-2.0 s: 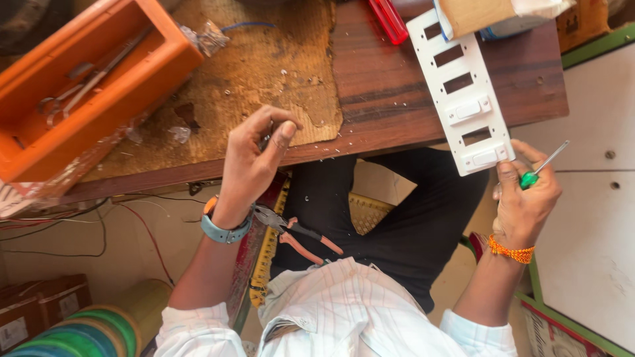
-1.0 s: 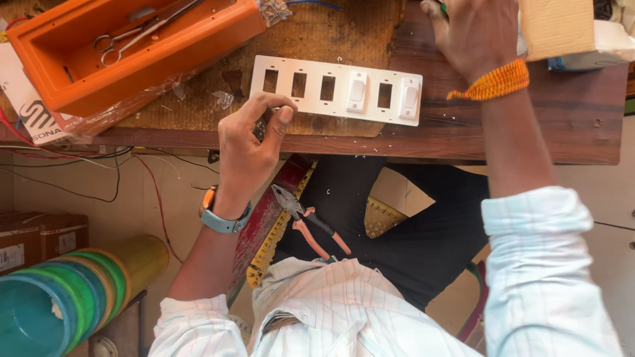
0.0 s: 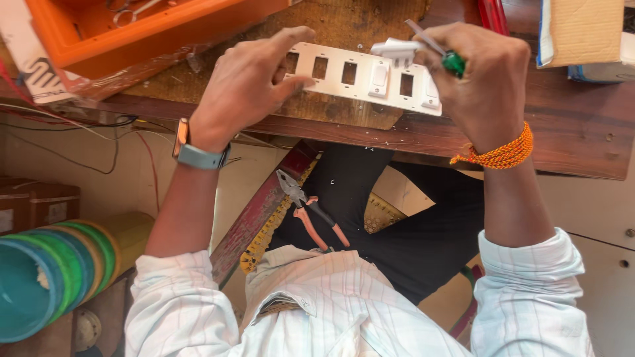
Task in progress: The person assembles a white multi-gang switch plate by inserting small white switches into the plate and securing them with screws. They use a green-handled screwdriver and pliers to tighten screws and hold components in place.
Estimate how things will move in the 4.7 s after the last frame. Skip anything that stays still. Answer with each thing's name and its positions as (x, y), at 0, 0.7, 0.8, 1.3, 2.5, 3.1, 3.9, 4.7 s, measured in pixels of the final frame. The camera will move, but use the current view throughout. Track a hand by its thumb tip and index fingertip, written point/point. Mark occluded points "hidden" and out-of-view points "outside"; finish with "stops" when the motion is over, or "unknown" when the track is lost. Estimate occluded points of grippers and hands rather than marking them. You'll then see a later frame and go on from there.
white multi-gang switch plate: (362, 77) (393, 70) stops
green-handled screwdriver: (447, 58) (376, 97) (368, 116) (401, 160) (465, 132) (477, 124) (493, 116) (467, 107)
small white switch: (396, 50) (356, 74) (351, 80) (355, 76) stops
small clear plastic packet of screws: hidden hidden hidden hidden hidden (436, 110) (441, 80) (459, 87)
left hand: (312, 83)/(306, 20) (354, 119)/(321, 60) (343, 110)/(316, 56) (353, 131)/(340, 71) (471, 135)/(455, 57) (431, 106)/(436, 99) (437, 81)/(442, 45) (435, 109)/(482, 78)
right hand: (420, 47)/(424, 37) (371, 81)/(375, 75) (357, 97)/(368, 93) (369, 155)/(375, 141) (435, 129)/(440, 122) (444, 123)/(452, 108) (475, 107)/(479, 85) (475, 110)/(464, 113)

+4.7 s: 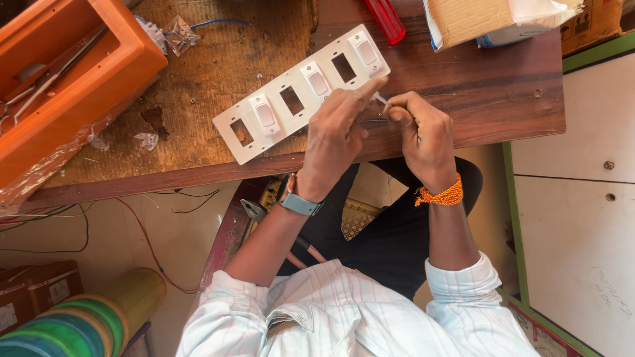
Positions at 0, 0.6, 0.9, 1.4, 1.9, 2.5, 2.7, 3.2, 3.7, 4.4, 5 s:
green-handled screwdriver: (385, 103) (390, 87) (393, 82) (394, 105) (375, 105) (415, 93) (399, 89) (403, 81) (406, 75) (418, 72) (408, 77)
small clear plastic packet of screws: (369, 88) (384, 88) (391, 93) (359, 106) (362, 100) (397, 90) (374, 93) (373, 86) (379, 78) (386, 67) (380, 73)
left hand: (359, 112)/(383, 76) (382, 93)/(385, 77) (382, 100)/(385, 86) (349, 110)/(348, 94) (354, 94)/(353, 91) (361, 78)/(349, 38) (365, 90)/(336, 34) (362, 89)/(365, 77) (366, 75)/(367, 72) (376, 76)/(373, 70) (372, 81)/(371, 69)
right hand: (389, 107)/(388, 108) (401, 94)/(393, 91) (408, 82)/(409, 81) (371, 117)/(365, 91) (354, 114)/(363, 108) (387, 97)/(381, 68) (374, 92)/(370, 86) (378, 84)/(378, 87) (386, 75)/(381, 79) (397, 73)/(387, 78) (386, 82)/(378, 78)

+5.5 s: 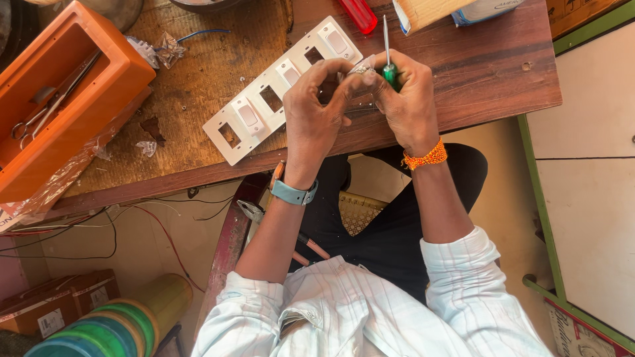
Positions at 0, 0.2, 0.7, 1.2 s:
green-handled screwdriver: (389, 67) (391, 66) (386, 67) (410, 62)
small clear plastic packet of screws: (359, 68) (359, 68) (357, 68) (381, 56)
left hand: (356, 78)/(353, 64) (351, 77)/(351, 63) (352, 77)/(351, 62) (314, 49)/(315, 33)
right hand: (362, 72)/(359, 73) (364, 71)/(360, 73) (361, 75)/(358, 73) (382, 57)/(382, 61)

